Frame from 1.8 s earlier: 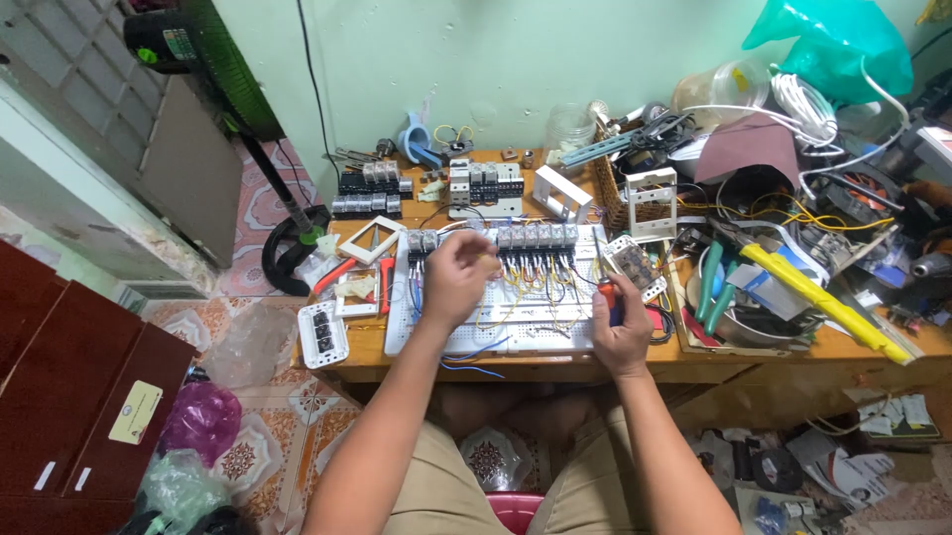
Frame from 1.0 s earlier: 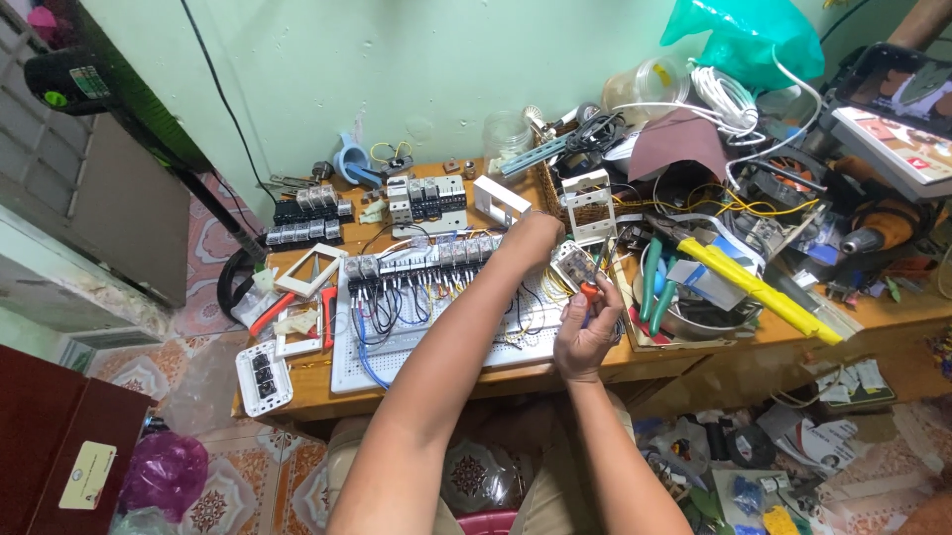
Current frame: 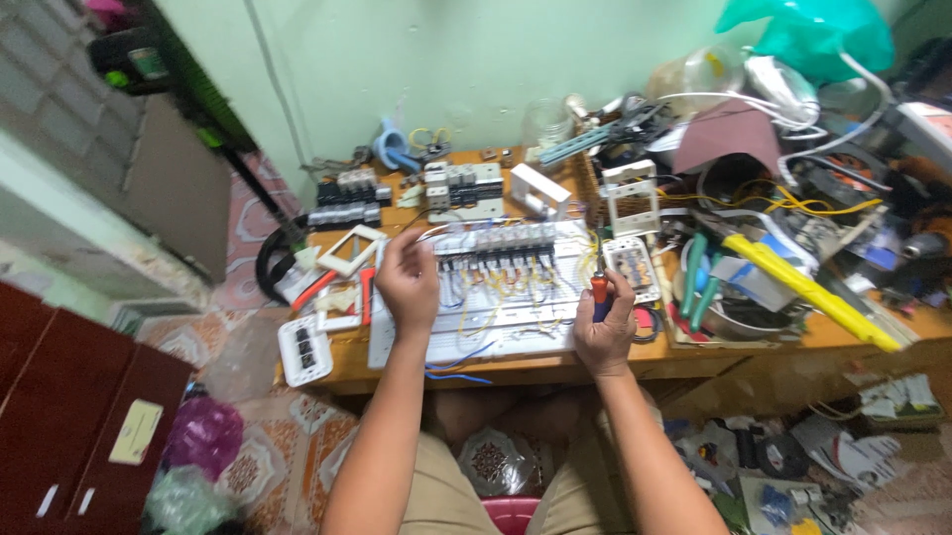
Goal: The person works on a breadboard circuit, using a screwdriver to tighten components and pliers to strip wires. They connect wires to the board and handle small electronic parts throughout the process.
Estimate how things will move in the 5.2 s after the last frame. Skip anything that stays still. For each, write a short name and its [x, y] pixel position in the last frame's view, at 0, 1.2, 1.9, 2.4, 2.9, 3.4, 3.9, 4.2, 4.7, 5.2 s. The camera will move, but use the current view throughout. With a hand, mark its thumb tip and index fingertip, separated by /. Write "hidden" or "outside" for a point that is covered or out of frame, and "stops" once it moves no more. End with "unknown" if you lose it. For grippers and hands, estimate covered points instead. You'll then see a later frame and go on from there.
orange and blue screwdriver: [599, 285] [430, 276] [392, 233] hidden hidden hidden hidden hidden hidden [393, 212]
left hand: [426, 248]/[419, 232] [394, 281]/[389, 277] [387, 283]/[387, 268] [391, 287]/[384, 268] [391, 288]/[381, 272] [390, 288]/[385, 274] [395, 290]/[391, 275] [393, 289]/[390, 273] [404, 283]/[393, 272] [400, 283]/[390, 271]
right hand: [589, 292]/[609, 273] [433, 287]/[425, 273] [394, 247]/[386, 232] [351, 220]/[375, 207] [368, 230]/[370, 223] [361, 224]/[363, 206] [378, 227]/[369, 213] [373, 233]/[364, 215] [374, 228]/[370, 210] [395, 212]/[394, 197]

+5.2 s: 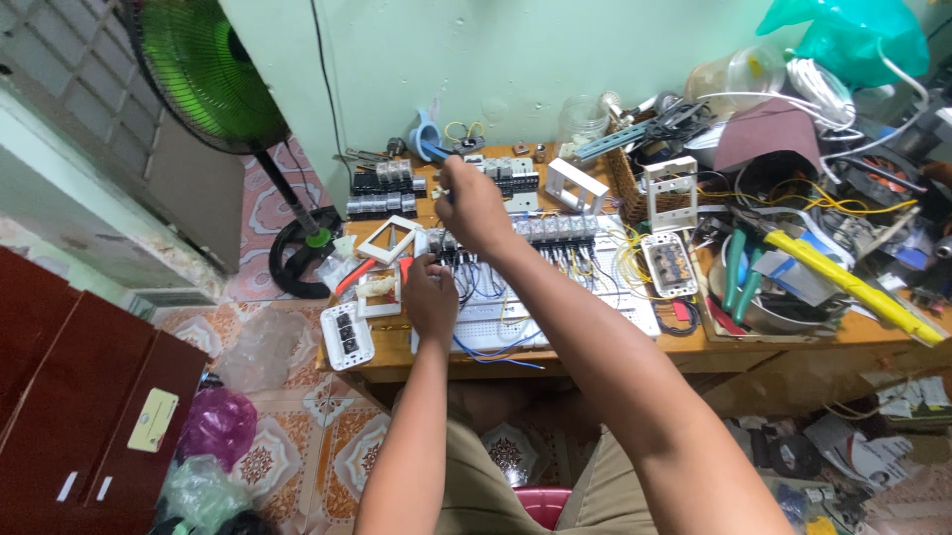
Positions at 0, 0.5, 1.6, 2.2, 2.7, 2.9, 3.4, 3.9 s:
right hand: [446, 198]/[446, 183] [458, 198]/[456, 186] [429, 215]/[421, 200] [405, 209]/[430, 203] [425, 212]/[426, 197] [426, 210]/[423, 193] [427, 217]/[420, 195] [427, 215]/[432, 187]

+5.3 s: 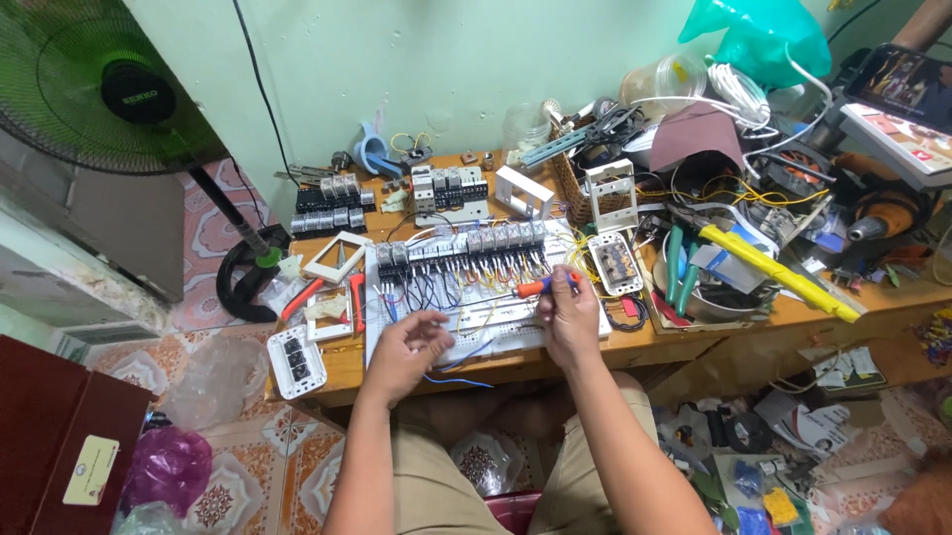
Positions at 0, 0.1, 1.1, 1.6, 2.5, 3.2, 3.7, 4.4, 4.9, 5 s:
orange and blue screwdriver: [531, 288] [538, 295] [490, 234] [431, 231] hidden hidden hidden [385, 208] [389, 216] [390, 215]
left hand: [455, 336]/[447, 316] [433, 314]/[419, 301] [410, 292]/[406, 280] [409, 295]/[403, 278] [407, 292]/[406, 277] [414, 297]/[407, 271] [412, 298]/[405, 272] stops
right hand: [559, 270]/[559, 269] [566, 274]/[566, 275] [503, 212]/[514, 205] [427, 211]/[441, 196] [371, 226]/[359, 205] [377, 216]/[371, 203] [377, 216]/[371, 202] [381, 209]/[377, 197] [384, 226]/[380, 208] [377, 223]/[384, 208]

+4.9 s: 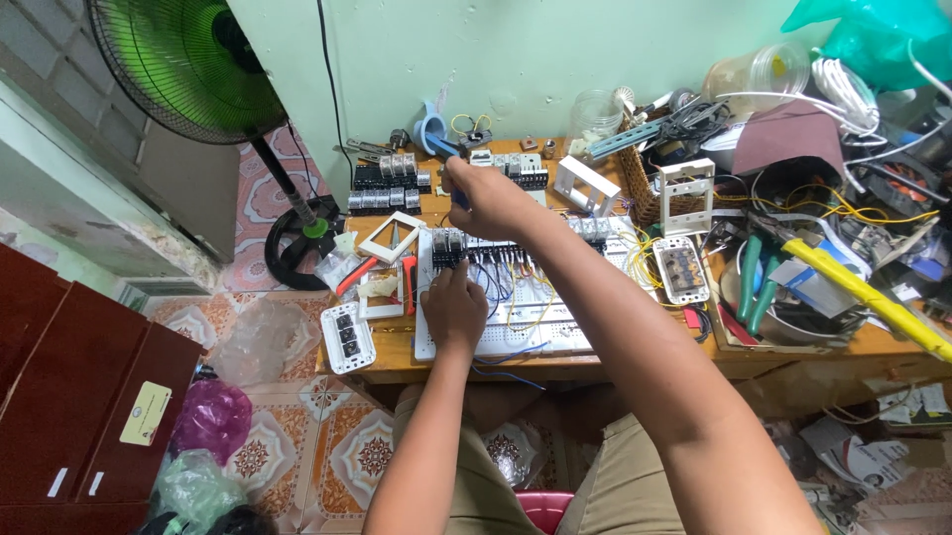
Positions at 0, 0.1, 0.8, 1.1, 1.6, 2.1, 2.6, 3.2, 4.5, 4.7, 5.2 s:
left hand: [465, 282]/[464, 263] [465, 281]/[465, 262] [470, 279]/[469, 265] [468, 279]/[467, 261] [461, 272]/[463, 259] [441, 253]/[447, 257] [440, 264]/[449, 266] [423, 261]/[428, 269] [453, 279]/[451, 270] [452, 279]/[450, 269] [437, 274]/[437, 263]
right hand: [454, 210]/[452, 192] [447, 207]/[455, 192] [458, 200]/[469, 202] [465, 204]/[462, 191] [463, 199]/[466, 195] [466, 201]/[472, 199] [473, 196]/[476, 195] [462, 191]/[469, 190] [463, 192]/[472, 191] [458, 192]/[466, 193] [430, 206]/[444, 193]

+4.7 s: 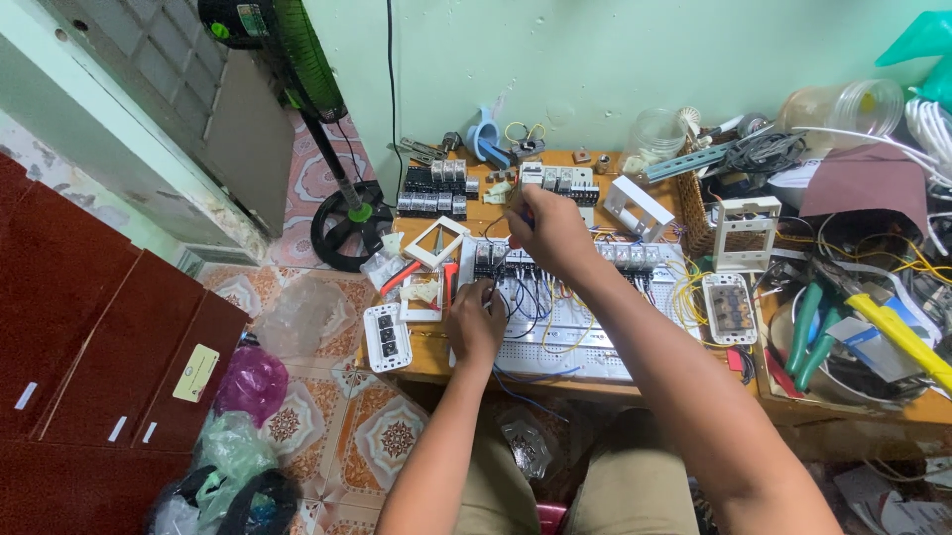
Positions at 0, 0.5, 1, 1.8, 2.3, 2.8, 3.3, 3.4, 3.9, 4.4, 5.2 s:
orange and blue screwdriver: [519, 233] [493, 224] [500, 220] [508, 225] [526, 222] [510, 224] [510, 221] [510, 221] [510, 218] [507, 222] [553, 231]
short black wire with white ferrules: hidden hidden [470, 308] [454, 329] hidden hidden hidden hidden hidden hidden [474, 300]
left hand: [492, 295]/[492, 285] [479, 290]/[480, 280] [475, 293]/[478, 287] [478, 308]/[486, 307] [503, 286]/[497, 277] [501, 285]/[499, 279] [498, 284]/[497, 275] [499, 284]/[497, 275] [500, 286]/[499, 276] [500, 288]/[500, 277] [489, 292]/[480, 274]
right hand: [509, 216]/[516, 218] [480, 228]/[495, 216] [490, 232]/[496, 218] [501, 227]/[495, 207] [518, 226]/[516, 204] [506, 238]/[497, 211] [493, 215]/[503, 212] [499, 221]/[497, 211] [501, 225]/[499, 209] [496, 228]/[496, 212] [575, 211]/[574, 203]

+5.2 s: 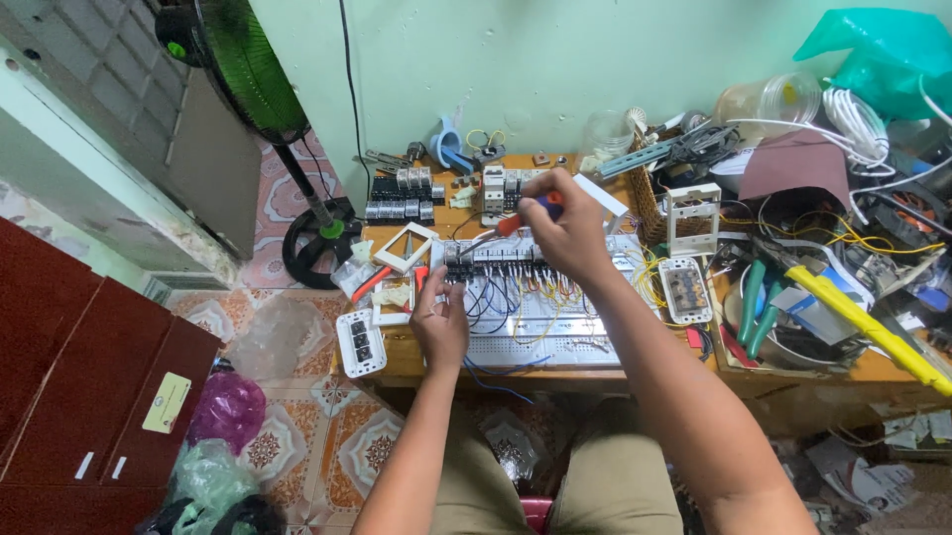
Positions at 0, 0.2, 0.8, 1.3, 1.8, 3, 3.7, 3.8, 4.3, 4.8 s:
orange and blue screwdriver: [509, 224] [578, 240] [670, 327] [676, 332] [660, 292] [651, 294] stops
short black wire with white ferrules: [442, 299] [437, 316] [432, 373] [434, 397] [434, 407] [492, 462] [520, 482] [518, 490] [503, 487] [520, 472]
left hand: [456, 289]/[446, 273] [457, 297]/[453, 287] [456, 354]/[451, 344] [453, 372]/[446, 367] [450, 383]/[445, 384] [509, 438]/[506, 443] [534, 457]/[527, 461] [527, 457]/[520, 464] [500, 455]/[495, 460] [453, 445]/[452, 436]
right hand: [527, 203]/[525, 196] [605, 226]/[604, 220] [705, 331]/[710, 331] [696, 348]/[699, 341] [662, 317]/[661, 305] [539, 440]/[526, 414] [559, 451]/[564, 457] [563, 464]/[563, 463] [552, 470]/[554, 470] [547, 466]/[558, 469]

